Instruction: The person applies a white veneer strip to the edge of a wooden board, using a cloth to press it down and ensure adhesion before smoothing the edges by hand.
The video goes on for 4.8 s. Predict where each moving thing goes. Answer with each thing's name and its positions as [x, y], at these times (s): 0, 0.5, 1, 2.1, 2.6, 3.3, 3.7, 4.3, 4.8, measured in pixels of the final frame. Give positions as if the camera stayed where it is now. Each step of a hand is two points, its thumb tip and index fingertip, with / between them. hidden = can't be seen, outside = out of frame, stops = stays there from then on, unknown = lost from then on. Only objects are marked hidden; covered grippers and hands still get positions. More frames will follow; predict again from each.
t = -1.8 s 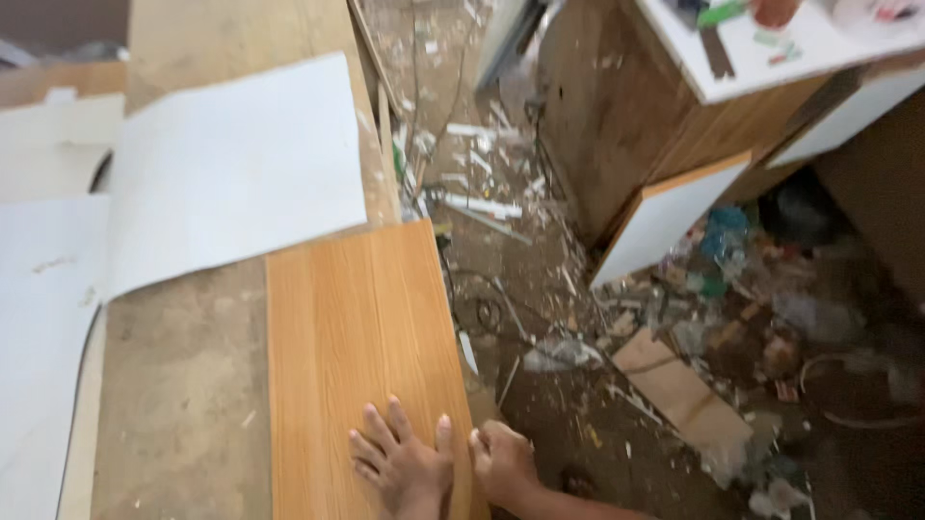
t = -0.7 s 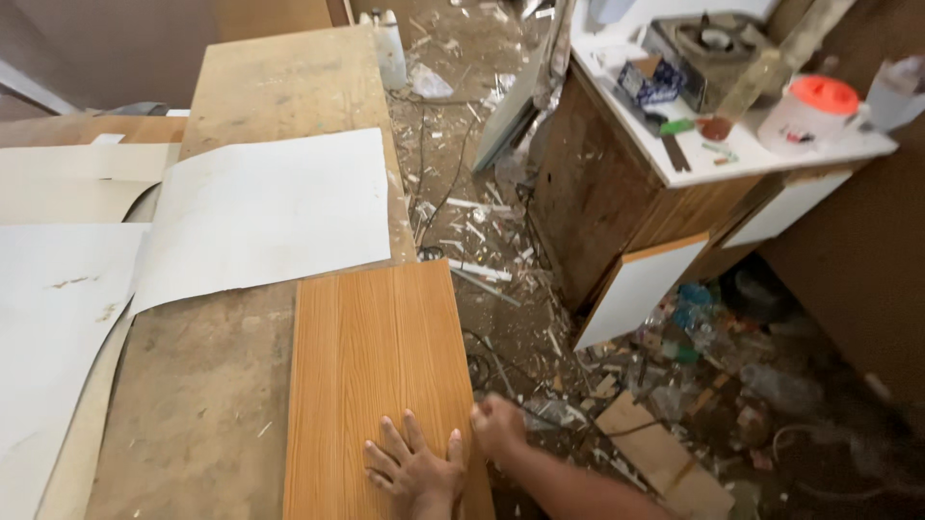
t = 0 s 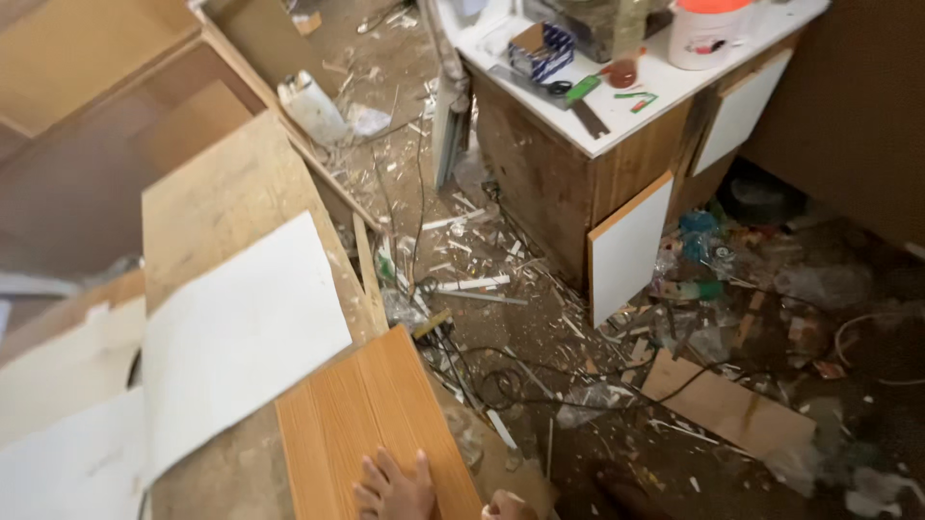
wood-grain board: [379, 455] [387, 485] [384, 468] [387, 467] [379, 462] [387, 456] [388, 450] [383, 443] [385, 463]
small white cloth: [453, 401] [437, 365] [416, 329] [420, 339] [455, 417] [478, 470] [412, 331] [465, 435] [405, 322]
left hand: [420, 450]/[375, 447] [425, 438]/[385, 434] [434, 445]/[390, 440] [436, 446]/[391, 439] [431, 439]/[386, 435] stops
right hand: [495, 507]/[505, 519] [434, 366]/[446, 371] [417, 327]/[424, 334] [417, 337]/[429, 345] [454, 413]/[463, 428] [476, 468]/[489, 486] [414, 330]/[422, 335] [465, 439]/[475, 452] [408, 324]/[417, 331]

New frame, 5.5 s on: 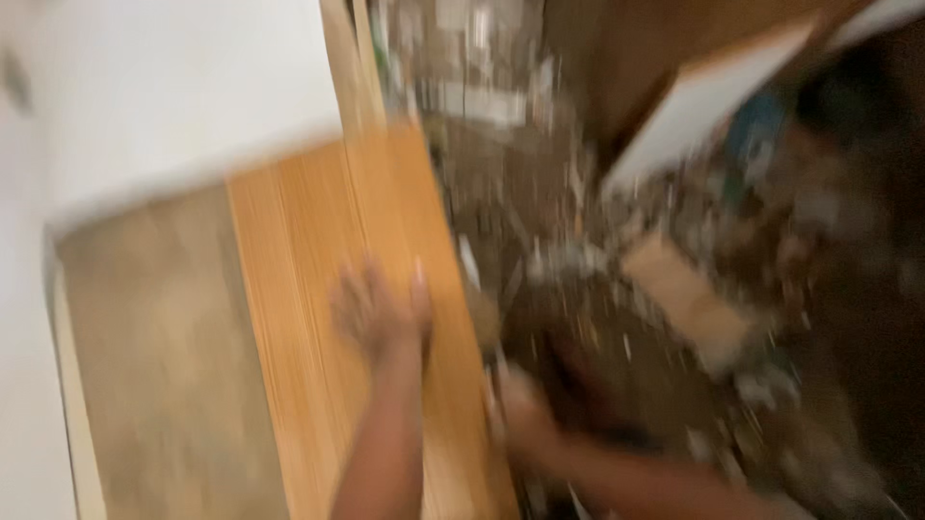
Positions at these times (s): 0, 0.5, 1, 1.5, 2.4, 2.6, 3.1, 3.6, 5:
wood-grain board: [364, 332] [373, 353] [381, 372] [389, 390] [394, 411] [390, 404] [390, 425] [386, 432] [356, 334]
small white cloth: [468, 340] [520, 483] [510, 486] [509, 490] [507, 497] outside [676, 461] [690, 448] [602, 182]
right hand: [439, 372]/[438, 380] [513, 484]/[524, 492] [510, 489]/[523, 505] [471, 389]/[476, 401] [509, 508]/[517, 519] outside [658, 441]/[665, 436] [662, 426]/[670, 419] [566, 168]/[577, 163]

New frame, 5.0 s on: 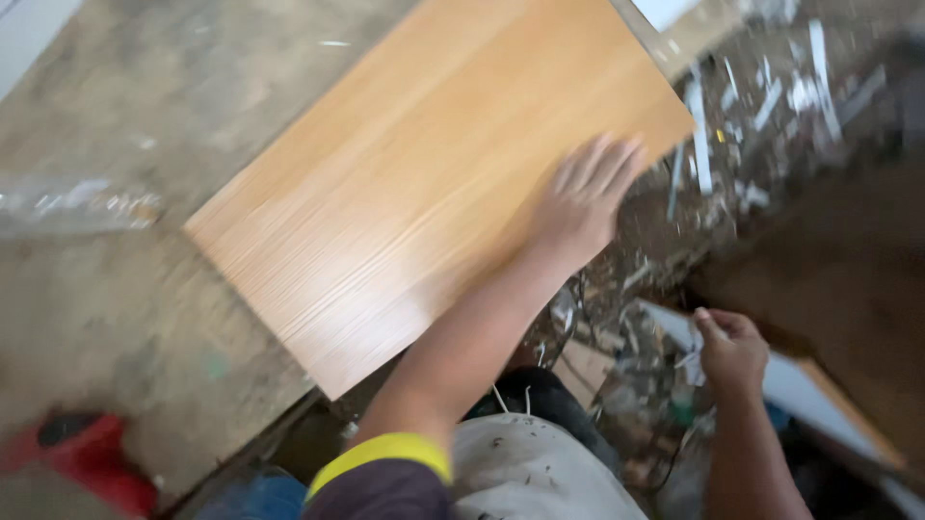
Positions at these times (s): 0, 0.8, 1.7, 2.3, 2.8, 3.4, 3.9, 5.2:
wood-grain board: [441, 166] [425, 182] [532, 262] [423, 232] [438, 225] [453, 217] [449, 222] [425, 228]
small white cloth: [695, 354] [708, 152] [722, 477] [480, 480] [443, 447] [448, 438] [450, 439] hidden
left hand: [607, 202]/[640, 153] [321, 388]/[331, 409] [302, 252]/[310, 229] [258, 114]/[263, 96] [403, 274]/[367, 227] [455, 250]/[428, 192] [458, 248]/[429, 187] [464, 253]/[430, 187]
right hand: [700, 313]/[706, 319] [672, 119]/[672, 116] [711, 436]/[706, 433] [491, 437]/[493, 422] [455, 417]/[457, 413] [450, 435]/[448, 430] [449, 444]/[438, 450] unknown

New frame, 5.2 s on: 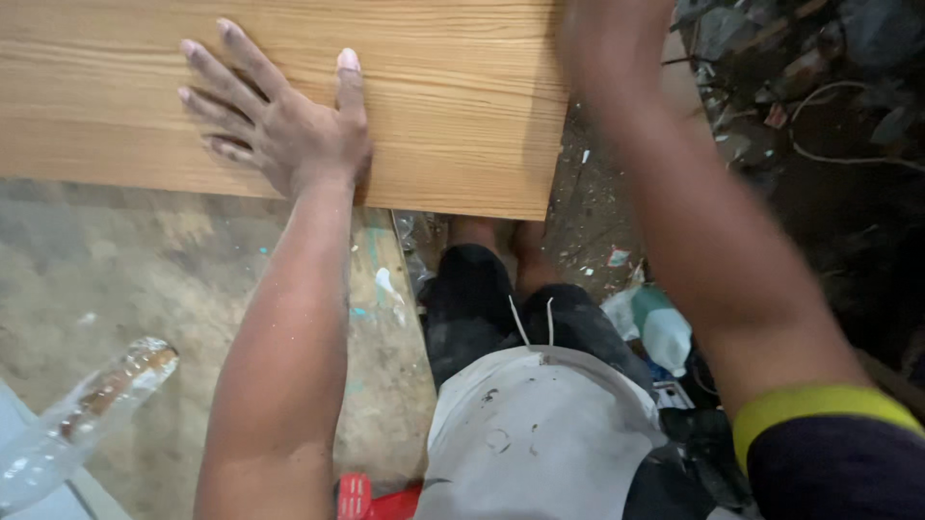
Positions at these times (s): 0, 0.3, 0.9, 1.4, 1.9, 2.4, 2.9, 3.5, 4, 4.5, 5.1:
wood-grain board: [282, 72] [277, 71] [244, 79] [245, 44] [226, 79] [292, 107] [311, 125] [294, 92] [283, 69] [277, 56] [281, 66]
small white cloth: hidden [483, 151] [549, 205] [651, 34] [654, 49] [539, 328] [494, 254] [451, 14] [445, 56] outside outside
left hand: [350, 49]/[220, 25] [346, 39]/[213, 22] [341, 42]/[208, 21] [587, 293]/[570, 243] [341, 229]/[387, 241] [215, 270]/[236, 287] [286, 183]/[194, 195] [281, 161]/[181, 176] [257, 89]/[139, 104] [246, 78]/[130, 103] [257, 85]/[134, 99]

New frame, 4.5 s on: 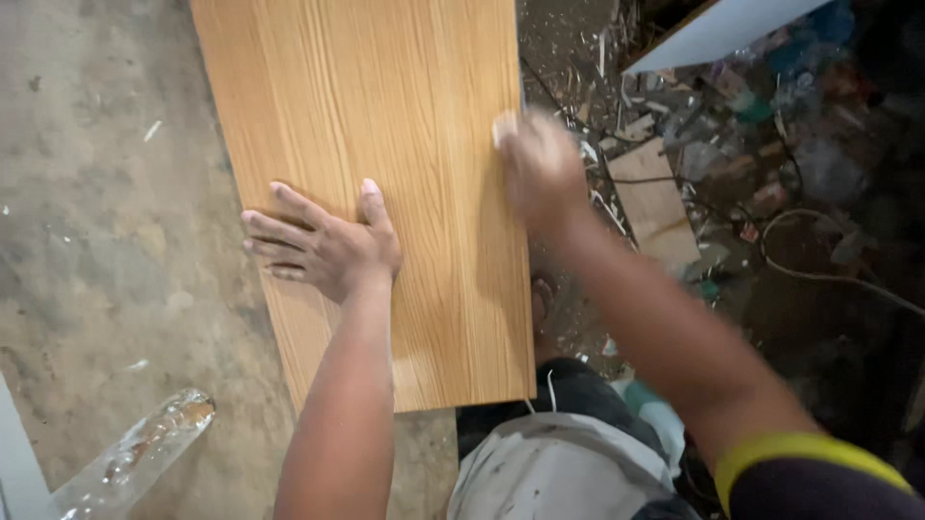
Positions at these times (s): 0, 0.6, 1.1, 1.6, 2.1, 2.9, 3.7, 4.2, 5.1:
wood-grain board: [373, 166] [376, 174] [374, 167] [378, 164] [381, 166] [380, 154] [385, 167] [386, 173] [394, 185]
small white cloth: [504, 130] [505, 89] [510, 166] [504, 2] [498, 68] outside outside outside outside
right hand: [509, 144]/[506, 150] [508, 109]/[514, 123] [509, 195]/[513, 205] [515, 38]/[507, 35] [532, 41]/[522, 70] outside outside outside outside

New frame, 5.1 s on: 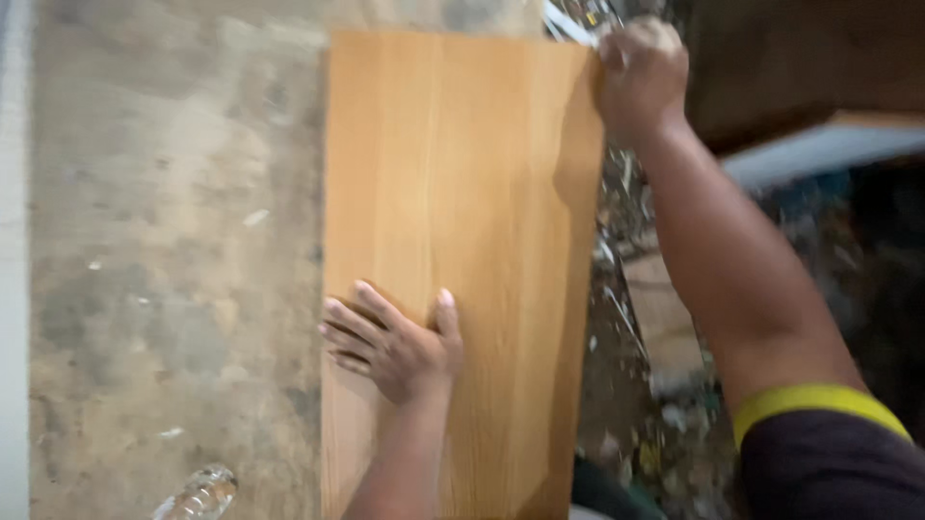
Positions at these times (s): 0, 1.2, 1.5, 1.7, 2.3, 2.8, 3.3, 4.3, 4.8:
wood-grain board: [455, 282] [450, 255] [452, 279] [448, 287] [439, 300] [438, 303] [436, 309] [483, 329] [456, 334]
small white cloth: [610, 51] [560, 186] [563, 174] [556, 363] [564, 438] [567, 377] [569, 264] outside [565, 498]
left hand: [446, 296]/[356, 289] [437, 287]/[347, 284] [441, 288]/[350, 284] [438, 280]/[348, 279] [431, 276]/[347, 279] [432, 279]/[344, 282] [431, 280]/[340, 285] [575, 379]/[575, 328] [553, 415]/[566, 370]
right hand: [611, 54]/[598, 51] [571, 196]/[557, 192] [578, 182]/[563, 169] [560, 391]/[560, 386] [565, 445]/[563, 434] [573, 390]/[567, 392] [575, 283]/[573, 288] [581, 517]/[579, 505] [560, 514]/[561, 506]

